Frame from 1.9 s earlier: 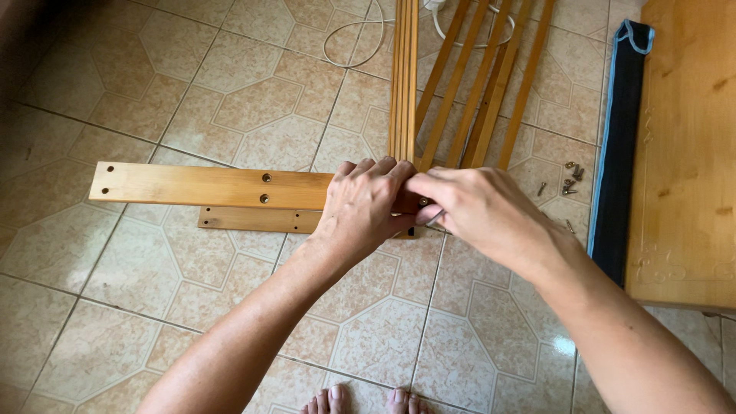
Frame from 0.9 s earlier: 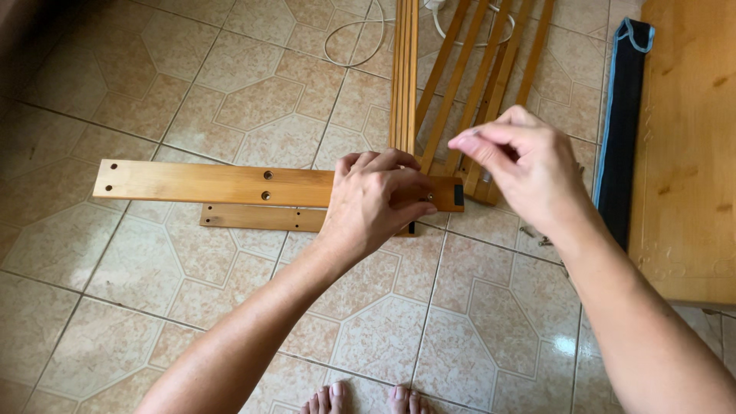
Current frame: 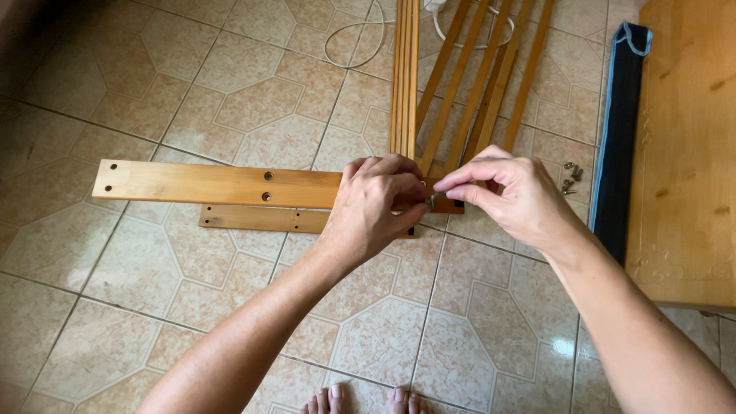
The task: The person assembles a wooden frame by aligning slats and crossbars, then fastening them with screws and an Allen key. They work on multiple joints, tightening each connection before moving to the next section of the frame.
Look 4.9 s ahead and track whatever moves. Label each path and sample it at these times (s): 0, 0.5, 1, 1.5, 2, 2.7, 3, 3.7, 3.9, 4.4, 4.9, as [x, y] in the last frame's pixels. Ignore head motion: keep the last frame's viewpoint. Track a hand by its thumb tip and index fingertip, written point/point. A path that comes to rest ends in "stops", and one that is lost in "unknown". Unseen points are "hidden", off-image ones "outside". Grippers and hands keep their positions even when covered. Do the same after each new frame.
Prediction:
metal Allen key: [438, 194] [441, 198] [441, 194] [436, 194] [435, 197] [433, 197] [430, 199] [441, 234] [439, 221] [435, 185] [440, 202]
left hand: [422, 210]/[422, 197] [425, 212]/[421, 198] [424, 209]/[419, 196] [423, 209]/[419, 195] [421, 208]/[419, 194] [425, 211]/[420, 195] [423, 225]/[415, 181] [414, 218]/[397, 180] [414, 222]/[390, 175] [408, 230]/[368, 184] [409, 225]/[368, 184]
right hand: [453, 197]/[442, 187] [457, 194]/[451, 193] [448, 198]/[438, 188] [447, 197]/[436, 191] [447, 199]/[436, 194] [450, 198]/[439, 190] [439, 194]/[430, 191] [441, 237]/[418, 215] [411, 231]/[410, 220] [427, 161]/[420, 159] [459, 206]/[456, 192]

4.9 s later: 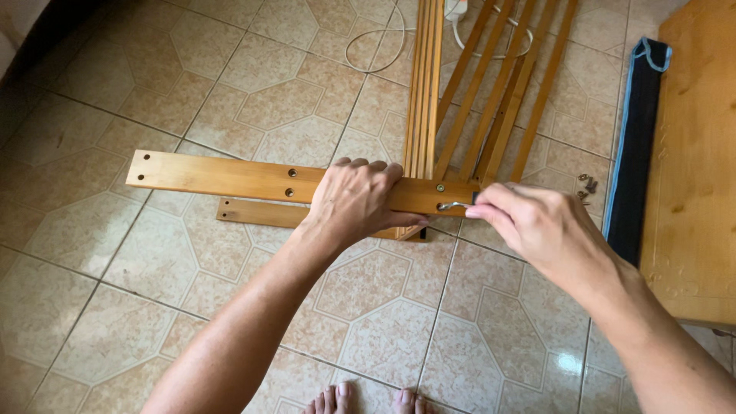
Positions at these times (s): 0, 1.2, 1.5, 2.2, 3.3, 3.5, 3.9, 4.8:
metal Allen key: [458, 206] [432, 166] [426, 156] [447, 176] [452, 229] [450, 213] [446, 182] hidden
right hand: [477, 211]/[475, 197] [433, 223]/[448, 218] [423, 166]/[419, 138] [458, 189]/[434, 171] [452, 239]/[451, 227] [409, 199]/[414, 181] [436, 159]/[422, 151] [444, 204]/[432, 186]

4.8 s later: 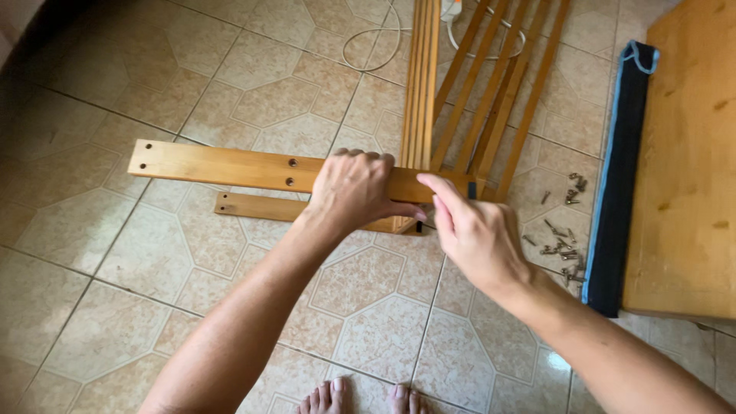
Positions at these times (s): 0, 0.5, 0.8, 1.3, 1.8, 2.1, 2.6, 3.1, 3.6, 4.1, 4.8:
slatted wooden frame with legs: [420, 98] [420, 99] [421, 99] [419, 104] [418, 103] [420, 98] [431, 75] [434, 69] [429, 72] [416, 70] [420, 74]
metal Allen key: hidden hidden hidden [434, 175] [438, 196] [438, 194] [439, 191] [439, 188] [441, 189] hidden hidden
left hand: [423, 225]/[375, 182] [416, 225]/[372, 183] [414, 227]/[370, 183] [418, 229]/[371, 185] [419, 227]/[371, 183] [420, 222]/[374, 178] [421, 217]/[387, 172] [420, 223]/[390, 179] [415, 220]/[382, 177] [419, 210]/[383, 168] [419, 215]/[383, 173]
right hand: [439, 200]/[427, 182] [436, 229]/[434, 218] [411, 164]/[411, 152] [446, 188]/[423, 165] [447, 186]/[466, 180] [438, 201]/[428, 175] [431, 228]/[440, 216] [439, 175]/[421, 158] [446, 194]/[444, 177] [440, 194]/[444, 192] [451, 227]/[438, 205]

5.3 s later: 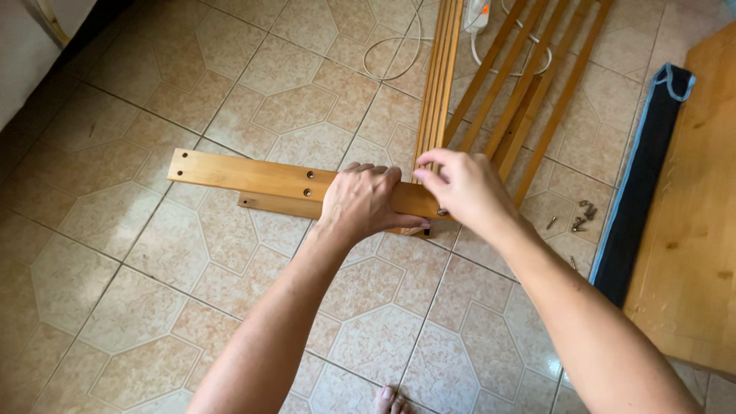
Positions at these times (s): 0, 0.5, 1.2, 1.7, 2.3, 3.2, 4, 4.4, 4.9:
metal Allen key: hidden [446, 199] hidden hidden hidden hidden [392, 218] [434, 183] [474, 148]
left hand: [426, 231]/[388, 190] [426, 229]/[387, 191] [430, 224]/[387, 189] [435, 224]/[389, 186] [430, 227]/[393, 183] [426, 217]/[397, 186] [399, 231]/[380, 192] [395, 234]/[377, 192] [437, 165]/[395, 155]
right hand: [420, 175]/[422, 166] [453, 216]/[445, 191] [447, 212]/[459, 186] [474, 247]/[452, 219] [462, 235]/[453, 217] [414, 205]/[429, 201] [409, 215]/[391, 210] [413, 210]/[402, 208] [449, 149]/[458, 155]

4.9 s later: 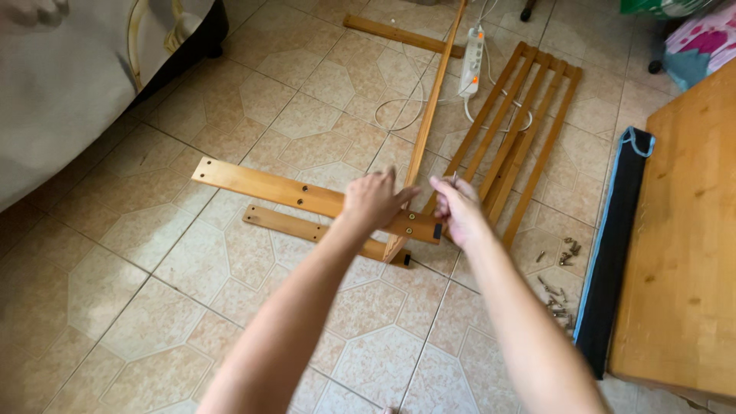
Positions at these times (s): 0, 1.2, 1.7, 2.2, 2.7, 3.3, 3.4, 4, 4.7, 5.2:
slatted wooden frame with legs: [424, 135] [422, 134] [459, 195] [412, 199] [362, 213] [356, 192] [355, 193] [348, 155] [299, 151] [312, 130]
metal Allen key: [454, 179] [453, 167] [505, 189] [468, 210] hidden hidden hidden hidden hidden hidden
left hand: [421, 192]/[387, 184] [319, 213]/[318, 207] [306, 235]/[311, 229] [345, 199]/[340, 172] [404, 218]/[398, 208] [401, 198]/[356, 184] [432, 208]/[377, 194] [410, 171]/[360, 146] [306, 190]/[295, 154] [389, 195]/[385, 151]
right hand: [433, 180]/[441, 185] [463, 138]/[449, 130] [525, 160]/[505, 153] [483, 180]/[461, 181] [472, 209]/[466, 207] [478, 261]/[486, 251] [482, 255]/[487, 249] [417, 217]/[414, 212] [362, 213]/[351, 211] [434, 214]/[424, 212]

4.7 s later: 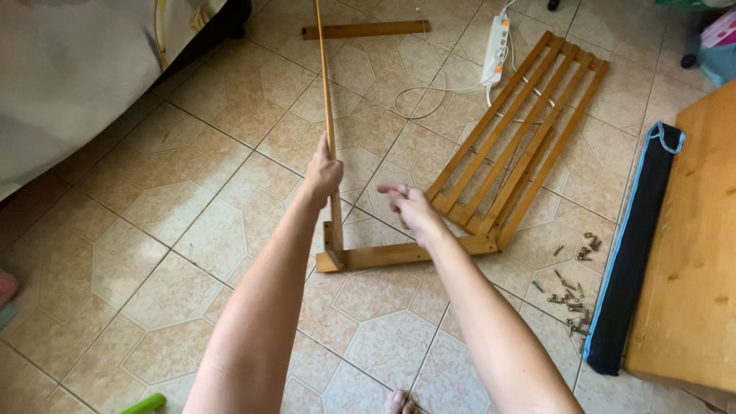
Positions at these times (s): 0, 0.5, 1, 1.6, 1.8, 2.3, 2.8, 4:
slatted wooden frame with legs: [329, 127] [345, 106] stops
slatted wooden shelf panel: [523, 132] [523, 132] [529, 110] [551, 109] [555, 108] [554, 104] [541, 125] [541, 132]
flat wooden plank with holes: [520, 176] [520, 176] [520, 176] [519, 163] [518, 162] [538, 175] [604, 168] [424, 153]
left hand: [334, 166]/[325, 129] [417, 175]/[415, 130] [443, 194]/[423, 167] [476, 161]/[478, 165] [479, 160]/[479, 163] [482, 154]/[486, 159] [461, 191]/[461, 181] [406, 170]/[395, 142]
right hand: [389, 191]/[378, 189] [460, 198]/[449, 196] [505, 212]/[506, 216] [475, 209]/[489, 213] [474, 209]/[496, 212] [514, 221]/[519, 222] [567, 229]/[584, 222] [542, 157]/[573, 146]

